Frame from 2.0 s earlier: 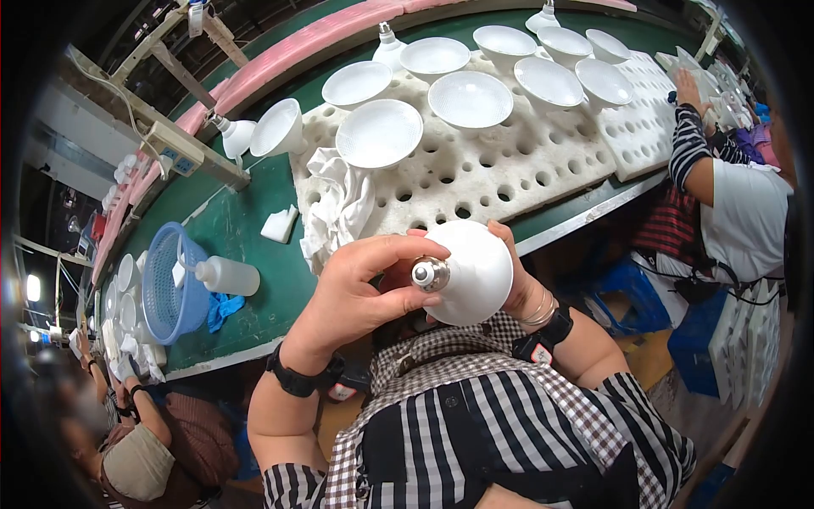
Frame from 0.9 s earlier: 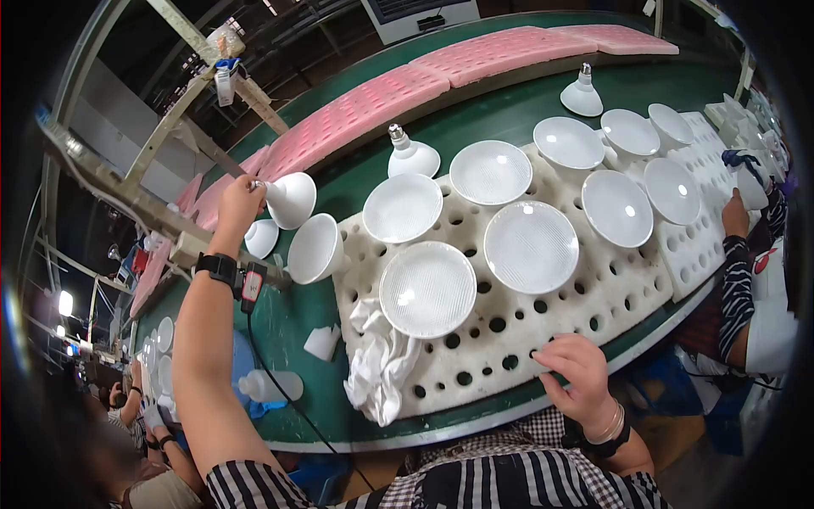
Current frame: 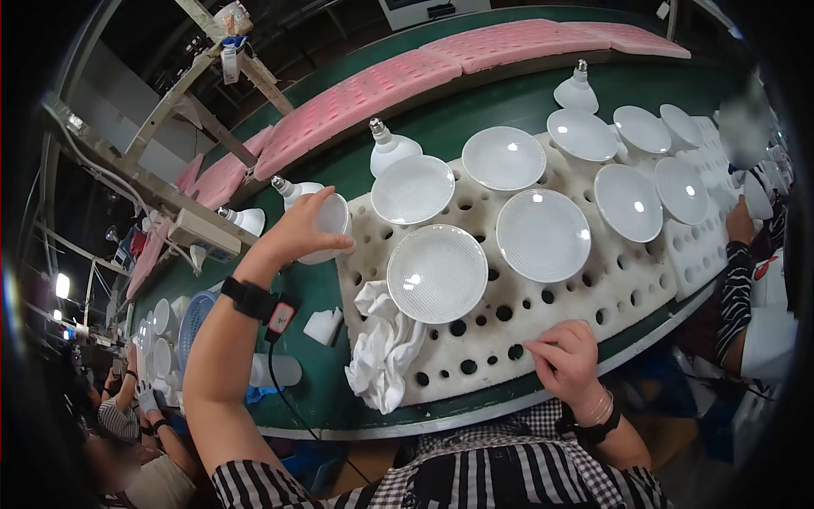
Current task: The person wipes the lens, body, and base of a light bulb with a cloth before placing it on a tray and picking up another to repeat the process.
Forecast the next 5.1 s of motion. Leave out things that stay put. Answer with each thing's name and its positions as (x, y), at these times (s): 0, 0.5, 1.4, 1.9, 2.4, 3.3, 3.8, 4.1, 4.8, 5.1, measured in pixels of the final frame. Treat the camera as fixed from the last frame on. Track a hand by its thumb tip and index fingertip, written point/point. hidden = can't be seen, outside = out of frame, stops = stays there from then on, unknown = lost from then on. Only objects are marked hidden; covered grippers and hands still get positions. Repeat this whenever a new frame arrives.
white light bulb: (327, 229) (352, 396) (457, 411) (452, 419) (456, 412) (478, 396) (453, 395) (459, 391) (465, 387) (455, 403)
white cloth: (382, 349) (382, 349) (465, 435) (472, 403) (464, 404) (403, 391) (368, 420) stops
small white sponge: (323, 327) (323, 327) (323, 327) (323, 327) (323, 327) (323, 327) (326, 323) (323, 321) (433, 425) (411, 418)
left hand: (348, 248)/(331, 190) (371, 441)/(344, 344) (443, 467)/(446, 456) (454, 391)/(459, 376) (464, 384)/(458, 375) (422, 398)/(419, 381) (325, 327)/(320, 313) (323, 336)/(312, 316) (429, 453)/(440, 444) (412, 448)/(416, 436)
right hand: (539, 355)/(532, 346) (504, 421)/(510, 371) (466, 423)/(466, 394) (461, 414)/(465, 395) (457, 412)/(448, 394) (474, 410)/(478, 391) (438, 415)/(439, 368) (441, 413)/(441, 362) (445, 406)/(443, 372) (441, 414)/(439, 384)

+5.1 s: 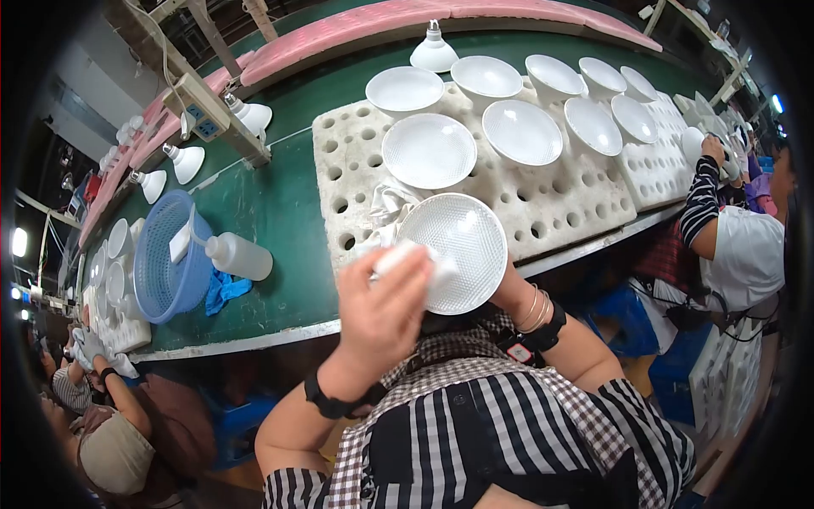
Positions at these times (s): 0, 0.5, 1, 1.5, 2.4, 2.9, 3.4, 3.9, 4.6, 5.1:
white light bulb: (454, 252) (446, 271) (430, 243) (470, 227) (458, 244) (451, 236) (457, 248) (452, 253) (451, 251) (470, 250)
small white sponge: (413, 260) (412, 212) (470, 277) (365, 233) (438, 246) (470, 271) (430, 248) (402, 246) (315, 224) (312, 226)
left hand: (418, 293)/(427, 266) (412, 241)/(413, 212) (451, 311)/(484, 289) (361, 247)/(355, 220) (443, 283)/(459, 258) (458, 305)/(476, 285) (432, 277)/(447, 252) (414, 275)/(423, 251) (320, 232)/(311, 218) (389, 236)/(375, 220)
right hand: (440, 265)/(436, 233) (434, 273)/(438, 248) (443, 278)/(439, 258) (446, 247)/(447, 199) (441, 260)/(438, 219) (446, 253)/(435, 225) (439, 255)/(435, 222) (436, 261)/(432, 228) (440, 268)/(434, 217) (456, 254)/(451, 223)

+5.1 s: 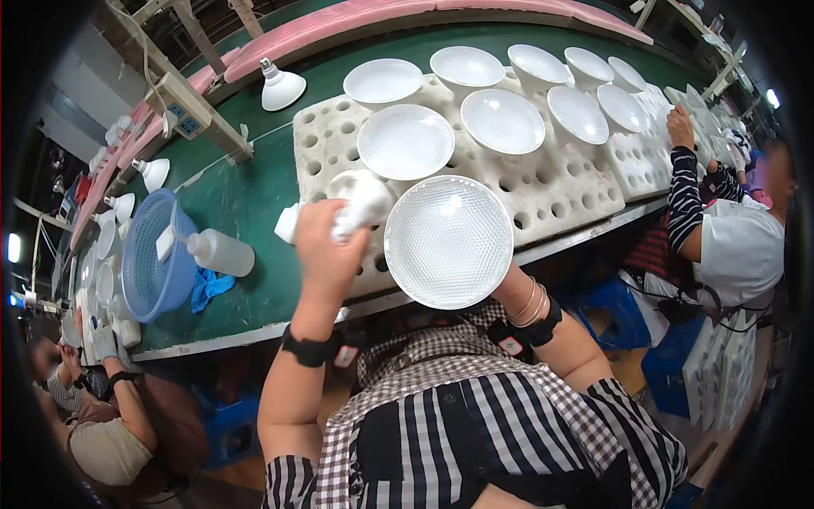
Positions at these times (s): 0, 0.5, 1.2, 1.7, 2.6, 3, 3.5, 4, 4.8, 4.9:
white light bulb: (449, 242) (430, 261) (434, 249) (441, 246) (455, 249) (458, 261) (443, 279) (431, 271) (506, 222) (501, 228)
white cloth: (360, 204) (394, 186) (371, 185) (399, 194) (319, 199) (381, 196) (381, 196) (381, 196) (396, 199) (389, 191)
left hand: (366, 229)/(351, 213) (409, 219)/(395, 197) (390, 197)/(371, 186) (434, 213)/(401, 210) (340, 197)/(327, 195) (376, 216)/(362, 191) (402, 246)/(406, 234) (399, 239)/(398, 225) (387, 228)/(385, 201) (386, 226)/(370, 196)
right hand: (434, 246)/(430, 215) (416, 260)/(419, 235) (418, 264)/(415, 222) (417, 259)/(415, 219) (479, 216)/(426, 210) (472, 232)/(433, 214) (423, 267)/(427, 248) (428, 246)/(439, 234) (487, 237)/(476, 188) (513, 227)/(484, 189)

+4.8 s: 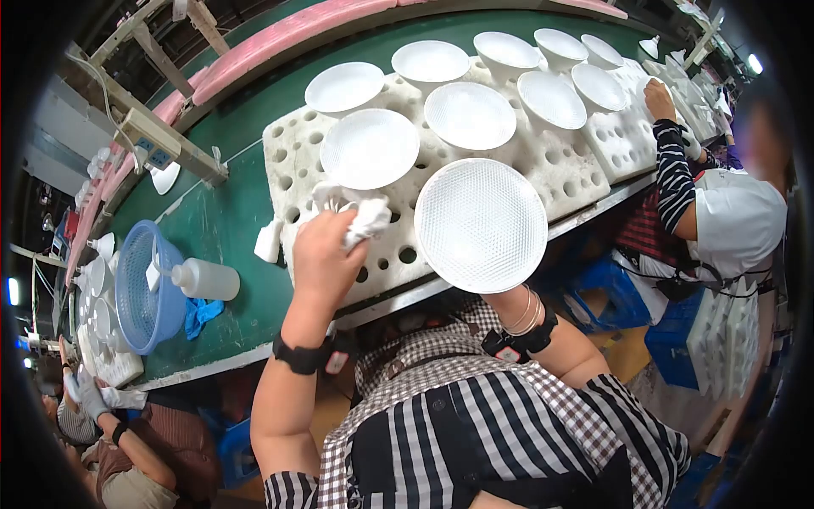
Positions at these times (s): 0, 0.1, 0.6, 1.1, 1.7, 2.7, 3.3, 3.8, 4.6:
white light bulb: (481, 225) (477, 231) (454, 255) (457, 234) (417, 210) (424, 263) (433, 256) (440, 298) (404, 256)
white cloth: (360, 216) (342, 218) (424, 213) (329, 228) (344, 244) (361, 274) (381, 267) (409, 286) (325, 260)
left hand: (362, 241)/(355, 215) (355, 243)/(335, 215) (429, 227)/(421, 195) (320, 221)/(314, 206) (338, 233)/(321, 209) (379, 277)/(376, 240) (385, 294)/(386, 240) (419, 283)/(430, 252) (367, 283)/(359, 239)
right hand: (461, 244)/(447, 191) (489, 229)/(455, 192) (438, 259)/(433, 207) (438, 250)/(430, 197) (421, 250)/(415, 220) (432, 303)/(427, 259) (439, 297)/(431, 251) (431, 313)/(419, 279) (422, 288)/(412, 239)

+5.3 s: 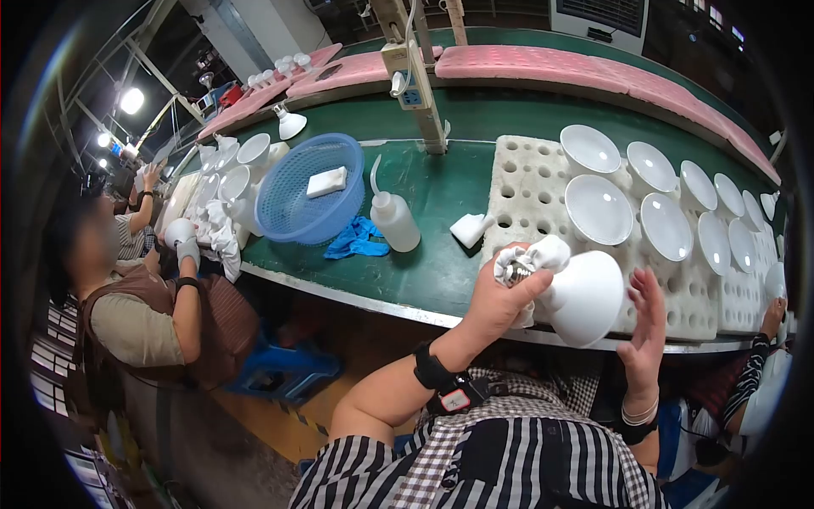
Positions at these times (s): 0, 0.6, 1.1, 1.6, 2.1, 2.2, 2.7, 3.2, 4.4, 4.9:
white light bulb: (579, 295) (612, 317) (629, 318) (617, 326) (627, 316) (631, 313) (626, 324) (633, 309) (614, 343) (605, 348)
white cloth: (537, 261) (584, 280) (589, 273) (607, 280) (601, 274) (600, 254) (628, 267) (620, 271) (600, 263) (600, 263)
left hand: (550, 274)/(544, 256) (575, 290)/(570, 265) (589, 308)/(591, 277) (581, 278)/(577, 256) (581, 257)/(579, 256) (575, 255)/(573, 247) (609, 292)/(613, 266) (602, 245)/(589, 269) (564, 271)/(567, 234) (587, 316)/(597, 301)
right hand: (604, 345)/(641, 279) (593, 380)/(636, 274) (634, 343)/(629, 276) (652, 307)/(593, 297) (596, 374)/(655, 275) (614, 362)/(650, 272) (644, 329)/(621, 285) (588, 376)/(665, 272) (647, 310)/(587, 295) (621, 305)/(566, 315)

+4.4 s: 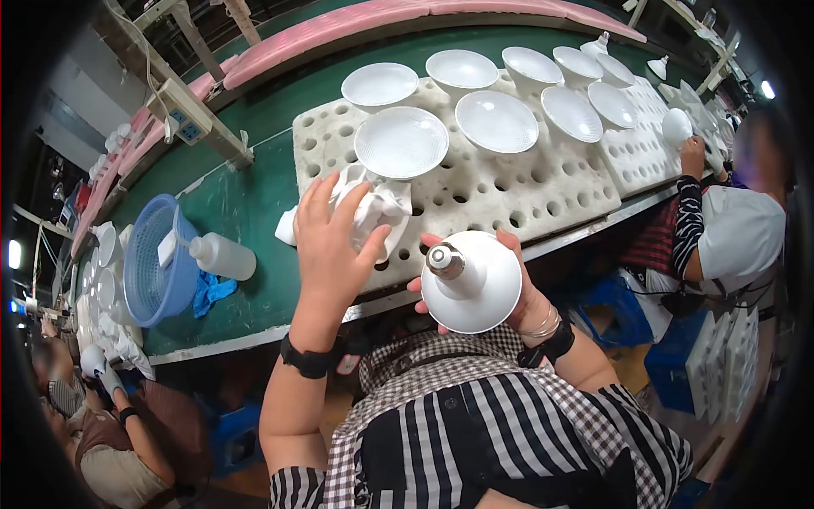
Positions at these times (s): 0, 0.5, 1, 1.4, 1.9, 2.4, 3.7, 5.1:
white light bulb: (469, 280) (463, 289) (457, 294) (441, 277) (445, 278) (359, 221) (271, 110) (271, 110)
white light bulb: (401, 143) (401, 143) (401, 143) (401, 143) (401, 143) (401, 143) (401, 143) (498, 228)
left hand: (381, 227)/(364, 189) (408, 272)/(421, 245) (379, 260)/(408, 256) (369, 236)/(380, 237) (390, 233)/(401, 232) (293, 157)/(320, 165) (362, 92)/(354, 86) (386, 240)/(375, 212)
right hand: (503, 221)/(423, 238) (474, 228)/(410, 269) (461, 240)/(404, 290) (507, 277)/(445, 238) (517, 255)/(445, 242) (496, 248)/(477, 230) (527, 201)/(519, 187) (501, 297)/(476, 239)

